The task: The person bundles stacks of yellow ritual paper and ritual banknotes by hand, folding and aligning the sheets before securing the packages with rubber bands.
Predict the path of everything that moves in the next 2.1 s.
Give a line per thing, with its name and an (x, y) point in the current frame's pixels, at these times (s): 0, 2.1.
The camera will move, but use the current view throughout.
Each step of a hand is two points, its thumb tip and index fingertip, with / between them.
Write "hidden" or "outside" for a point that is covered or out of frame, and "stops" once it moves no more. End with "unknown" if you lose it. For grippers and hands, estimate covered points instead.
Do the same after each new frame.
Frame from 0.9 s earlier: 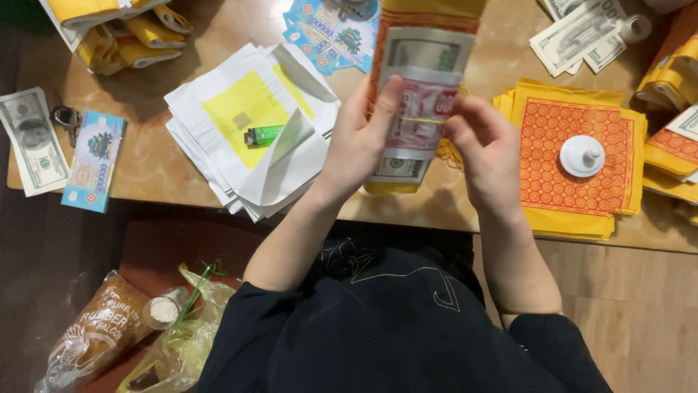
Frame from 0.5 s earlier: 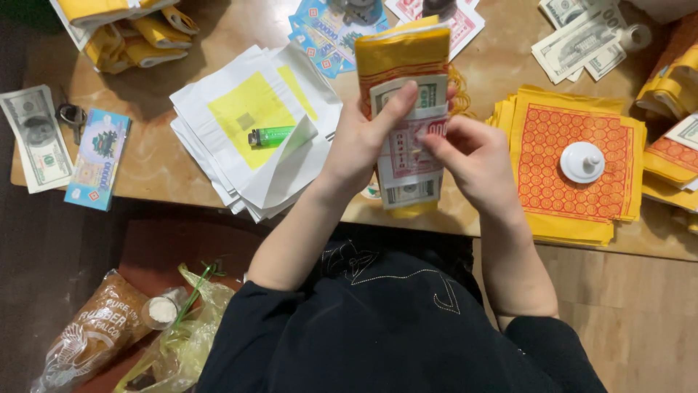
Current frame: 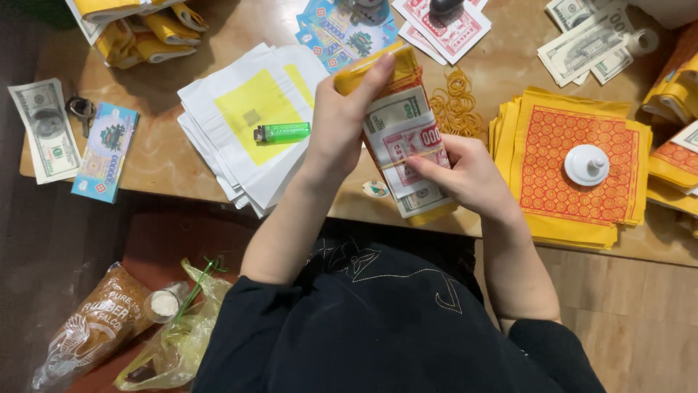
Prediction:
right hand: (412, 163)/(405, 154) (516, 166)/(495, 162)

